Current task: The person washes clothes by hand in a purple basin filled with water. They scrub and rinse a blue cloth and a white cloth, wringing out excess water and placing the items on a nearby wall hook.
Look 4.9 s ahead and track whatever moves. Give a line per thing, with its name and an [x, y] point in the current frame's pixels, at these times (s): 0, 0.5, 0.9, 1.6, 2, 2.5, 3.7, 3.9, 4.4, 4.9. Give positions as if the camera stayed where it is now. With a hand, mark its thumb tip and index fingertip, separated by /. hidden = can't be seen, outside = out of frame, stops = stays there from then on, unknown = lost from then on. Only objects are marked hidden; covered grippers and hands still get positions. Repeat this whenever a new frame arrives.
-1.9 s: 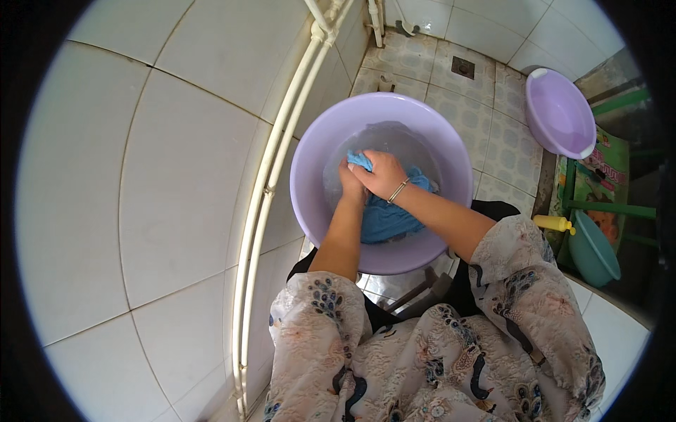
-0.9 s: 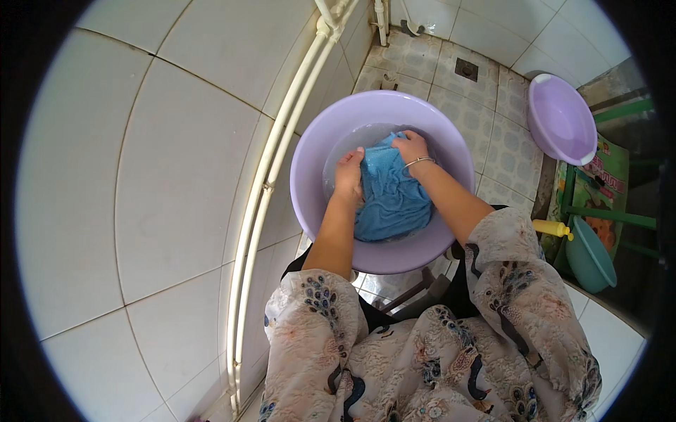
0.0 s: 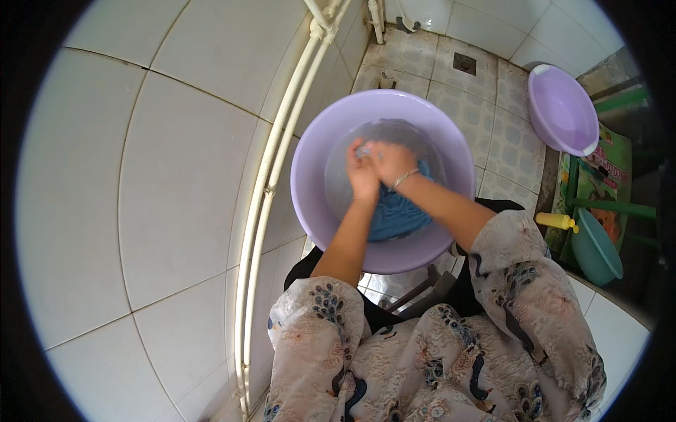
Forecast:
blue cloth: [398, 207] [393, 210] [393, 200] [393, 212] [388, 194] [387, 185] [389, 193] [389, 200] [388, 185] [387, 193]
left hand: [372, 151]/[365, 143] [364, 154]/[357, 146] [370, 165]/[369, 169] [361, 150]/[373, 156] [352, 147]/[363, 151] [353, 145]/[359, 142] [343, 149]/[357, 156] [363, 164]/[363, 168] [340, 146]/[353, 150] [346, 154]/[346, 154]
right hand: [368, 149]/[371, 152] [362, 151]/[368, 157] [382, 150]/[390, 151] [355, 160]/[363, 167] [380, 133]/[384, 145] [384, 131]/[384, 130] [384, 132]/[391, 137] [385, 151]/[393, 154] [394, 114]/[385, 119] [383, 156]/[382, 151]

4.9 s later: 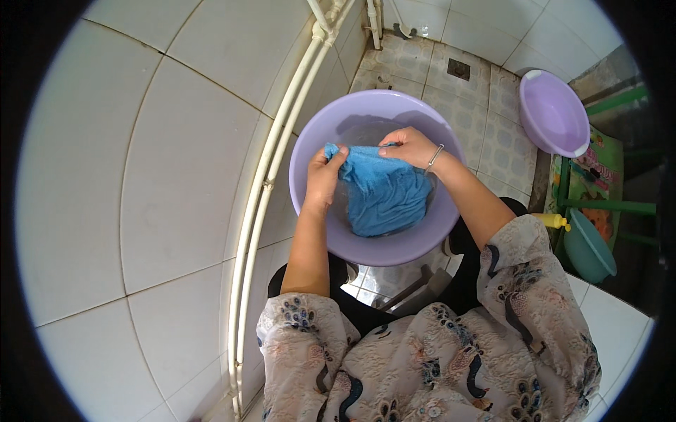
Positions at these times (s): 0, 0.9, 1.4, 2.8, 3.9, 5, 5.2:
blue cloth: [383, 189] [392, 201] [380, 197] [388, 205] [384, 198] [386, 179] [391, 190]
left hand: [345, 150]/[345, 151] [358, 144]/[376, 154] [350, 161]/[348, 167] [353, 143]/[366, 152] [375, 155]/[374, 151] [346, 162]/[343, 157] [356, 157]/[355, 157]
right hand: [380, 154]/[380, 149] [364, 136]/[371, 145] [373, 154]/[383, 160] [364, 150]/[371, 153] [364, 133]/[367, 139] [394, 151]/[394, 135] [378, 155]/[371, 145]

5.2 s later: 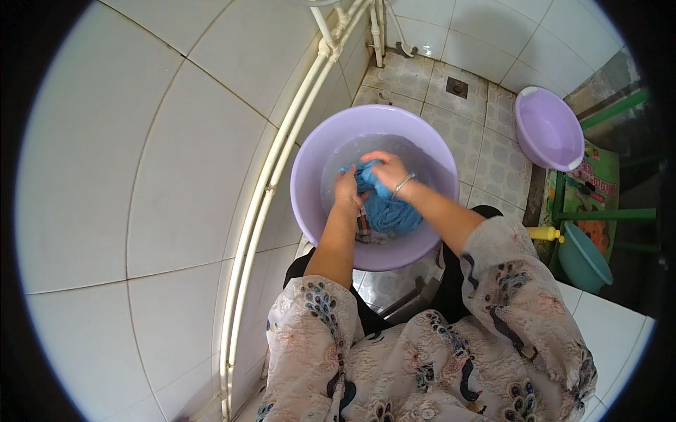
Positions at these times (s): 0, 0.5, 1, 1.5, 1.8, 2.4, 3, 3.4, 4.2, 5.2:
blue cloth: [386, 200] [393, 199] [383, 193] [384, 199] [386, 209] [381, 202] [383, 206] [373, 193] [361, 186] [361, 173]
left hand: [353, 168]/[352, 168] [344, 159]/[354, 166] [350, 174]/[348, 174] [346, 157]/[359, 167] [342, 162]/[353, 163] [341, 161]/[348, 161] [342, 158]/[352, 165] [343, 182]/[327, 169] [320, 175]/[322, 165] [348, 183]/[345, 183]
right hand: [374, 167]/[367, 157] [355, 187]/[354, 175] [388, 159]/[387, 150] [366, 156]/[375, 158] [348, 176]/[356, 172] [352, 173]/[351, 166] [352, 171]/[361, 170] [382, 182]/[384, 164] [390, 188]/[385, 184] [385, 156]/[385, 145]

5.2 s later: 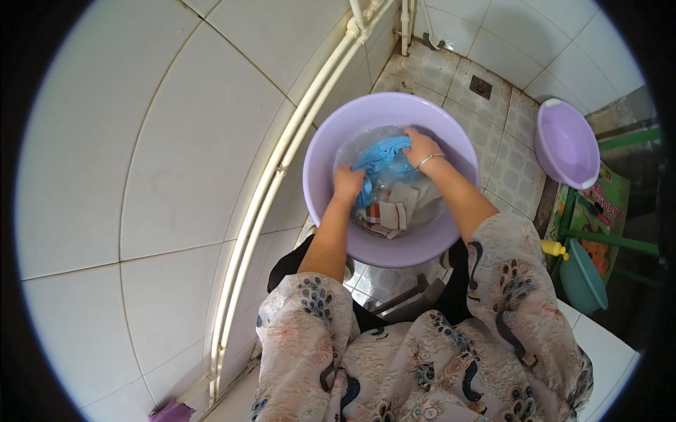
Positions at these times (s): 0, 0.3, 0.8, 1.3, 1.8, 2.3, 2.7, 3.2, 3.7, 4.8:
blue cloth: [380, 162] [394, 188] [388, 168] [383, 168] [395, 184] [380, 171] [388, 177] [377, 168] [374, 167] [371, 173]
left hand: [365, 172]/[361, 170] [393, 192]/[385, 193] [352, 170]/[346, 166] [351, 151]/[358, 153] [391, 159]/[390, 163] [356, 149]/[361, 147] [375, 146]/[386, 148] [357, 154]/[350, 150] [354, 144]/[360, 142] [355, 150]/[359, 146]
right hand: [407, 148]/[409, 137] [413, 194]/[417, 185] [421, 155]/[413, 146] [402, 153]/[394, 142] [395, 145]/[398, 149] [389, 153]/[382, 143] [387, 141]/[393, 148] [386, 152]/[394, 139] [356, 183]/[361, 172] [373, 165]/[365, 158]

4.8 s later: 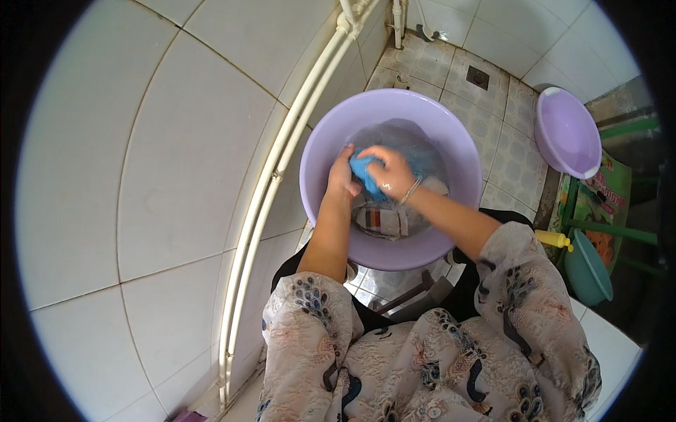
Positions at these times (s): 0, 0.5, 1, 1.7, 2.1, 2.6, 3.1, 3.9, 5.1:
blue cloth: [370, 173] [379, 168] [383, 176] [385, 179] [390, 185] [380, 177] [383, 159] [365, 175] [388, 173]
left hand: [352, 149]/[356, 145] [349, 146]/[369, 150] [363, 165]/[357, 153] [363, 146]/[378, 151] [362, 185]/[354, 178] [382, 168]/[378, 156] [340, 158]/[344, 163] [362, 149]/[370, 155] [378, 149]/[372, 157]
right hand: [372, 165]/[363, 158] [356, 184]/[366, 181] [396, 149]/[393, 138] [377, 175]/[384, 172] [403, 150]/[414, 150] [399, 188]/[389, 161] [409, 149]/[399, 139] [367, 174]/[371, 170] [395, 137]/[401, 140]

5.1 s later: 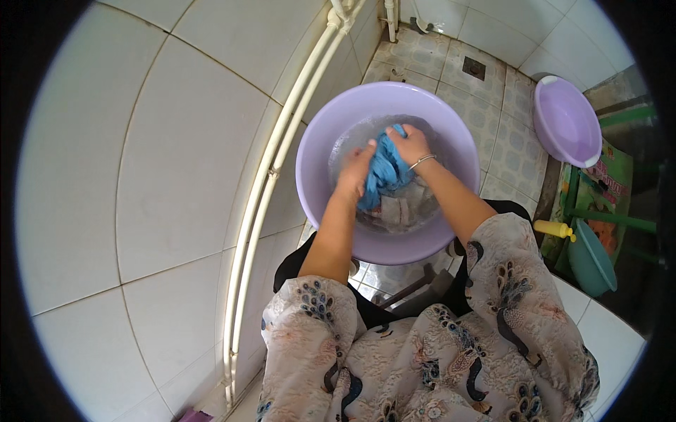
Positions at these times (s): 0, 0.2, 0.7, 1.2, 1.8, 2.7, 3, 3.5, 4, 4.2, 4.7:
blue cloth: [384, 167] [380, 162] [374, 159] [376, 166] [363, 164] [365, 175] [386, 169] [365, 162] [379, 168] [367, 173] [362, 166]
left hand: [373, 143]/[369, 152] [362, 153]/[352, 146] [345, 144]/[349, 137] [360, 160]/[354, 149] [348, 140]/[358, 144] [353, 142]/[357, 140] [373, 141]/[385, 145] [356, 139]/[367, 148] [359, 153]/[360, 145] [354, 140]/[356, 135] [354, 138]/[367, 147]
right hand: [390, 131]/[397, 133] [395, 135]/[402, 131] [398, 126]/[392, 129] [394, 160]/[396, 137] [357, 182]/[366, 172] [360, 163]/[361, 157] [378, 133]/[390, 139] [357, 160]/[368, 164] [389, 141]/[389, 136] [362, 161]/[363, 155] [356, 159]/[364, 155]

